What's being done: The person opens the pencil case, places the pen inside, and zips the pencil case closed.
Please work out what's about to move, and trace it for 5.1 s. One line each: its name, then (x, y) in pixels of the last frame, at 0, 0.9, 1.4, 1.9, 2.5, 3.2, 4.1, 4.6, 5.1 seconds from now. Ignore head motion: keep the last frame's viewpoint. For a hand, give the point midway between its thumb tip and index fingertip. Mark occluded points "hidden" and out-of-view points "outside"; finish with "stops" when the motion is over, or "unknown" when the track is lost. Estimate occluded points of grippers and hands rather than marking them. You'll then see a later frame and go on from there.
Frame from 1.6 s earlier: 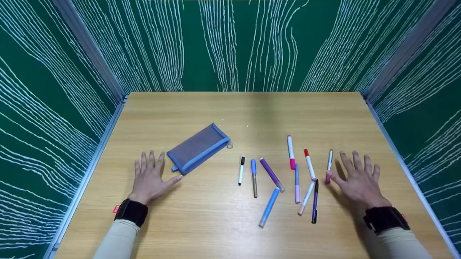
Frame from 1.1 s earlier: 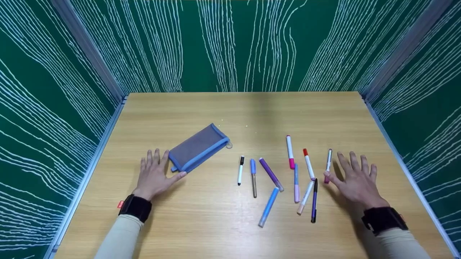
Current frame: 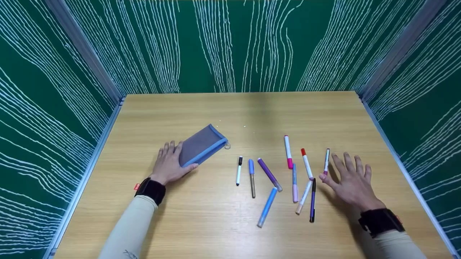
blue mesh pencil case: (197, 150) (197, 150) (198, 152) (198, 157) (198, 167) (204, 177) (210, 182) stops
left hand: (198, 152) (199, 153) (201, 156) (201, 163) (202, 175) (210, 187) (214, 189) stops

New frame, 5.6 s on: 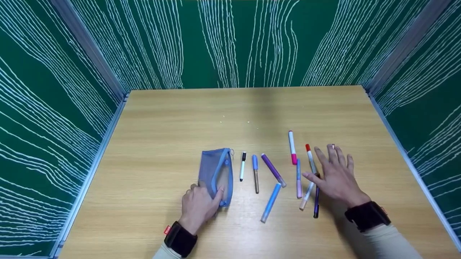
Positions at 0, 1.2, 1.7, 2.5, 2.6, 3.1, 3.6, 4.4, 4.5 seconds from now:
right hand: (320, 159) (276, 165) (266, 166) (253, 170) (253, 169) (250, 168) (253, 167) (253, 171) (252, 173)

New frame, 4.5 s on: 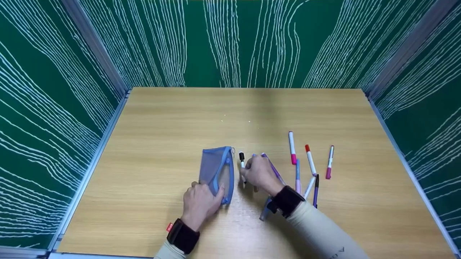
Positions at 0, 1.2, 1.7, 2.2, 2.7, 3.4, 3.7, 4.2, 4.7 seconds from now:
white marker with black cap: (243, 168) (219, 174) (209, 174) stops
right hand: (252, 171) (230, 180) (228, 180) (228, 177) (236, 175) (249, 172) (254, 171) (262, 175) (264, 176)

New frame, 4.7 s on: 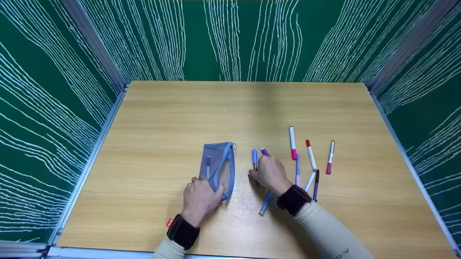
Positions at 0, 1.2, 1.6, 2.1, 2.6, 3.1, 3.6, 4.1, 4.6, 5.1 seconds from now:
brown pen with blue cap: (256, 168) (251, 165) (243, 168) (234, 170) (225, 176) (214, 173) (206, 172) stops
right hand: (264, 171) (260, 170) (253, 172) (245, 175) (234, 175) (230, 178) (226, 176) (231, 173) (241, 168) (254, 164)

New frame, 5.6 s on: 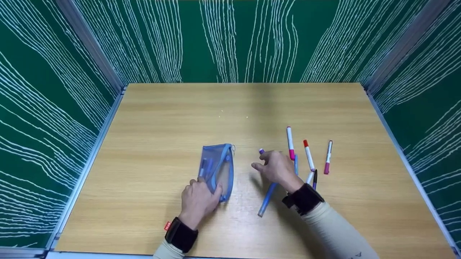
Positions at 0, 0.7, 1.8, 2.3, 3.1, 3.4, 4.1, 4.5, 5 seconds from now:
purple marker: (265, 156) (265, 156) (267, 160) (255, 165) (229, 173) (223, 179) (209, 172) stops
right hand: (265, 162) (279, 161) (280, 164) (264, 169) (238, 177) (233, 177) (224, 177) (227, 176) (238, 174)

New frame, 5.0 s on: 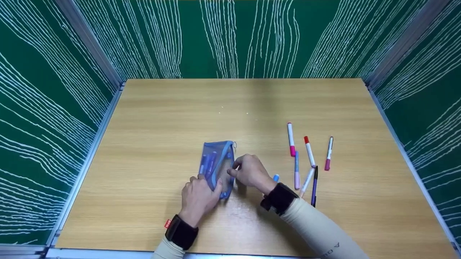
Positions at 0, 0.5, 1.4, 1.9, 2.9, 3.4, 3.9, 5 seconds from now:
light blue marker: (275, 181) (275, 181) (275, 181) (267, 195) (265, 185) (250, 172) (238, 168) (223, 171)
right hand: (239, 171) (250, 170) (275, 176) (280, 190) (280, 185) (262, 171) (249, 168) (233, 168)

